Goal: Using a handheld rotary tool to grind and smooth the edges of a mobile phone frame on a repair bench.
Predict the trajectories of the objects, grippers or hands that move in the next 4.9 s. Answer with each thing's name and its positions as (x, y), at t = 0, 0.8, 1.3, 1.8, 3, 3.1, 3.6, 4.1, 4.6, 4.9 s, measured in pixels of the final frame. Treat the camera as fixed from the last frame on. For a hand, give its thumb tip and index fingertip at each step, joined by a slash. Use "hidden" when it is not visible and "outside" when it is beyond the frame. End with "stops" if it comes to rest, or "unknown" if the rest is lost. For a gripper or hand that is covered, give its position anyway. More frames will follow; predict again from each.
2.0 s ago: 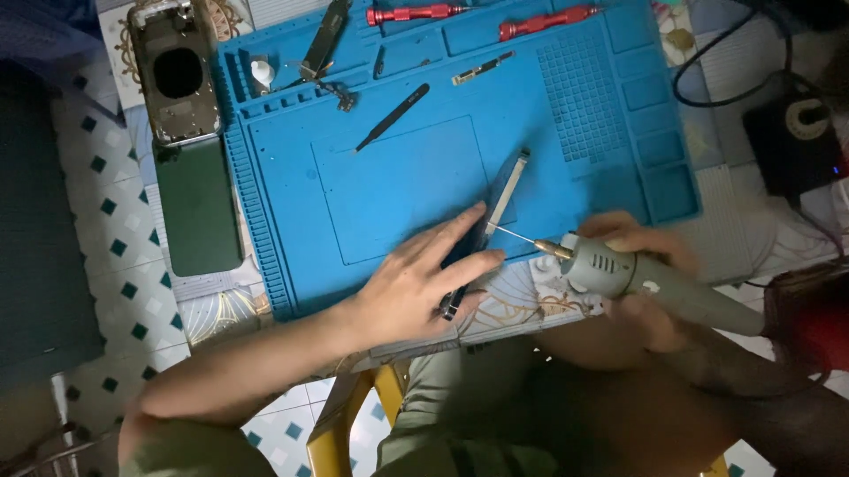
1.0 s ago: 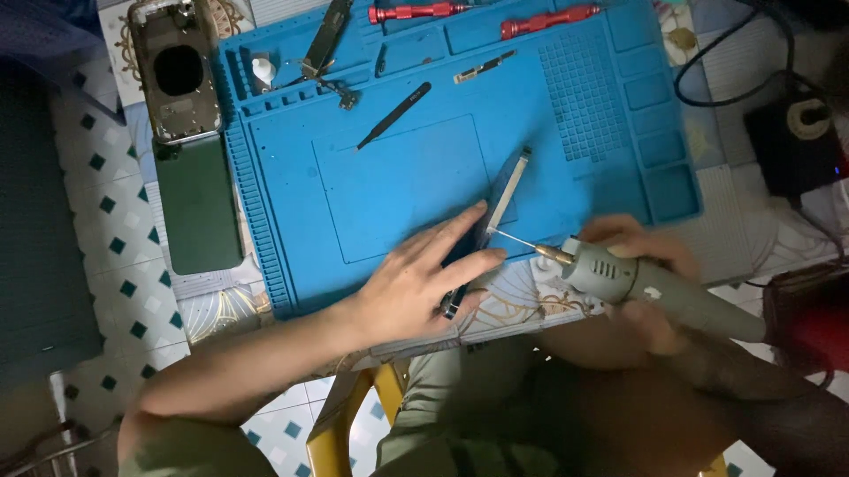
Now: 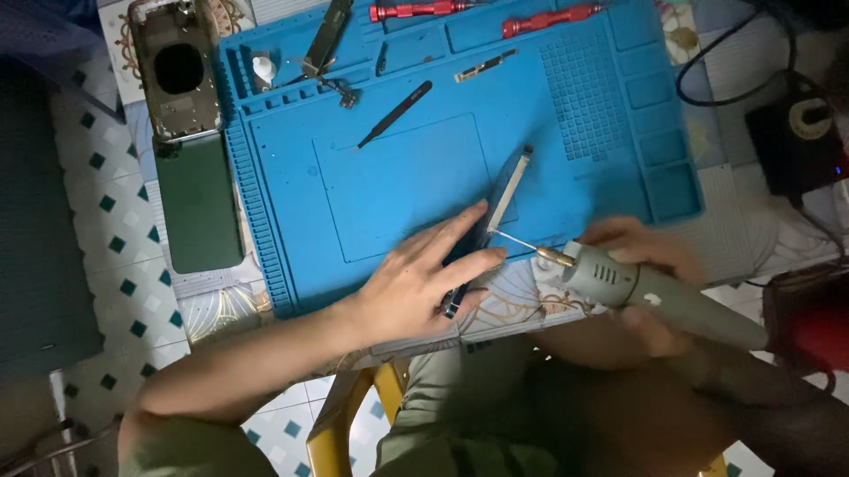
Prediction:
blue patterned phone frame: (490, 228) (489, 229) (488, 227) (488, 228) (511, 244) (508, 246) (512, 254) stops
grey handheld rotary tool: (650, 294) (652, 298) (653, 298) (651, 294) (652, 404) (628, 421) (596, 405) (584, 402) stops
left hand: (481, 283)/(499, 259) (479, 284)/(498, 261) (481, 285)/(497, 260) (479, 284)/(498, 258) (461, 286)/(485, 248) (435, 274)/(482, 251) (472, 287)/(489, 259) stops
right hand: (622, 313)/(617, 258) (623, 317)/(618, 259) (621, 314)/(618, 259) (617, 315)/(617, 258) (722, 391)/(729, 386) (695, 427)/(692, 404) (569, 406)/(603, 397) (553, 416)/(584, 377) (561, 410)/(576, 365) (540, 403)/(575, 400)

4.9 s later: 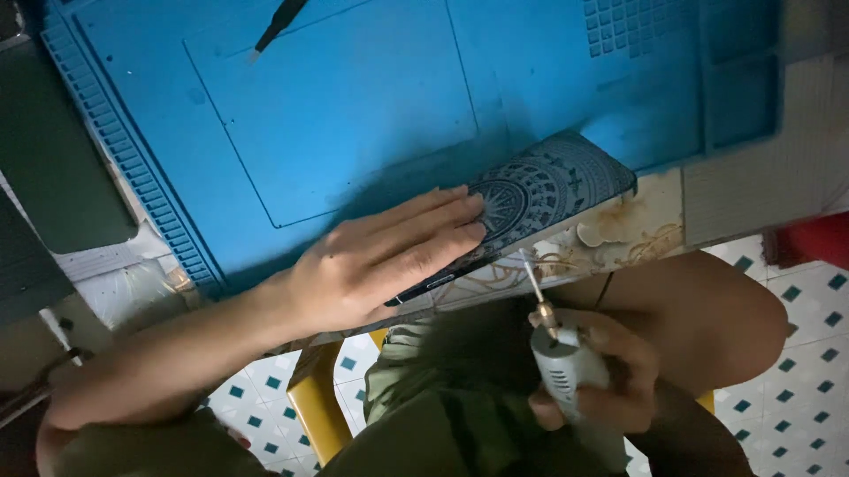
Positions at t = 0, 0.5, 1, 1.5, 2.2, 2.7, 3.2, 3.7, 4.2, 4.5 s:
right hand: (532, 391)/(577, 396) (526, 394)/(565, 396) (524, 392)/(561, 397) (523, 388)/(557, 392) (538, 387)/(581, 390) (531, 394)/(571, 380) (535, 383)/(580, 386) (543, 389)/(588, 380) (546, 376)/(574, 371) (532, 380)/(578, 383)

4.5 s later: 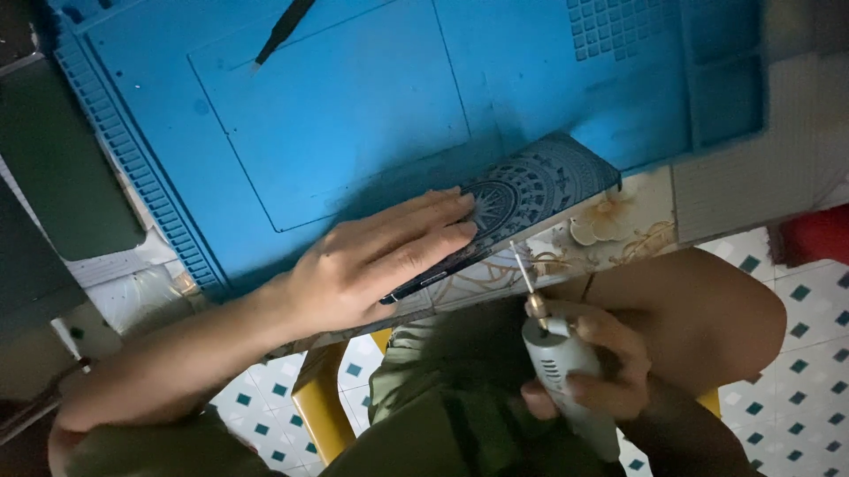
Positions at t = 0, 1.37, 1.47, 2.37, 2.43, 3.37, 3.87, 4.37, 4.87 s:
blue patterned phone frame: (494, 213) (477, 224) (478, 216) stops
grey handheld rotary tool: (570, 382) (569, 344) (550, 336) (578, 356) (576, 349) (589, 364) (581, 366) (580, 363) (586, 360)
left hand: (437, 250)/(460, 229) (386, 254)/(450, 241) (384, 250)/(453, 235) (386, 252)/(453, 228) (380, 249)/(453, 231) (385, 245)/(455, 229) (382, 247)/(455, 229) (384, 248)/(454, 227) (390, 249)/(455, 227)
right hand: (529, 378)/(572, 379) (580, 338)/(582, 312) (559, 339)/(584, 297) (531, 349)/(570, 340) (529, 343)/(565, 328) (550, 357)/(587, 343) (541, 357)/(583, 358) (540, 353)/(582, 353) (566, 371)/(599, 331)

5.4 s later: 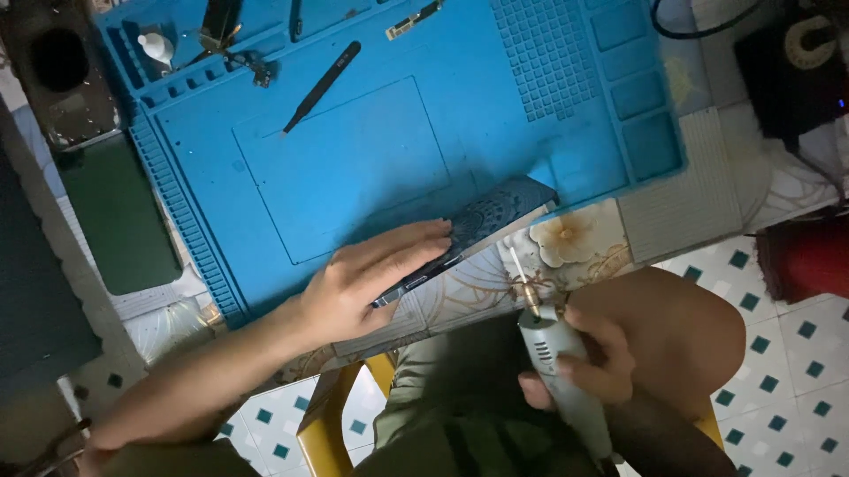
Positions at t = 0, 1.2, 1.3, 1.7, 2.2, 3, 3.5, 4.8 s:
right hand: (525, 369)/(562, 365) (540, 376)/(582, 370) (535, 365)/(575, 361) (533, 366)/(572, 348) (527, 367)/(564, 363) (549, 358)/(590, 344) (555, 346)/(547, 366) (530, 366)/(565, 360)

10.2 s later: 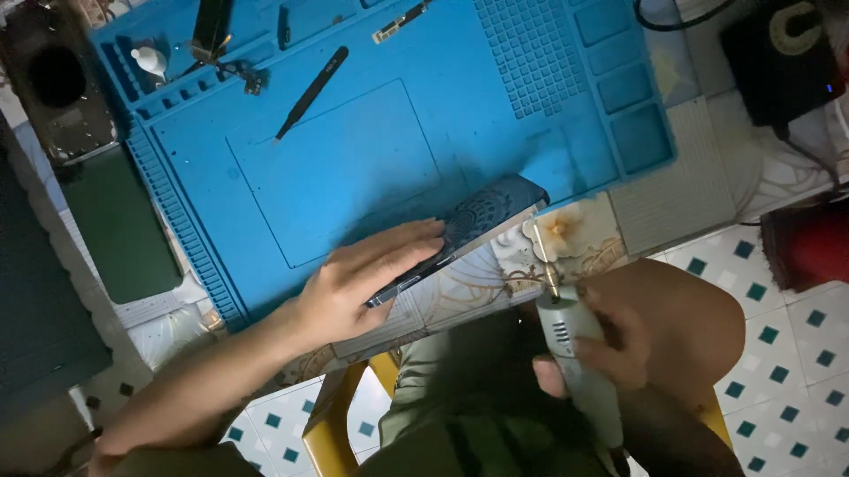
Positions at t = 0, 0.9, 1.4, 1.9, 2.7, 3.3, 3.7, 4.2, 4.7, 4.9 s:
grey handheld rotary tool: (580, 355) (562, 364) (570, 360) (571, 359) (558, 367) (553, 370) (567, 360) (565, 364) stops
right hand: (538, 354)/(574, 340) (524, 360)/(562, 349) (532, 360)/(568, 345) (535, 357)/(566, 347) (524, 355)/(556, 352) (512, 370)/(548, 359) (525, 360)/(565, 349) (526, 360)/(560, 348) (529, 359)/(563, 347) (536, 365)/(567, 351)

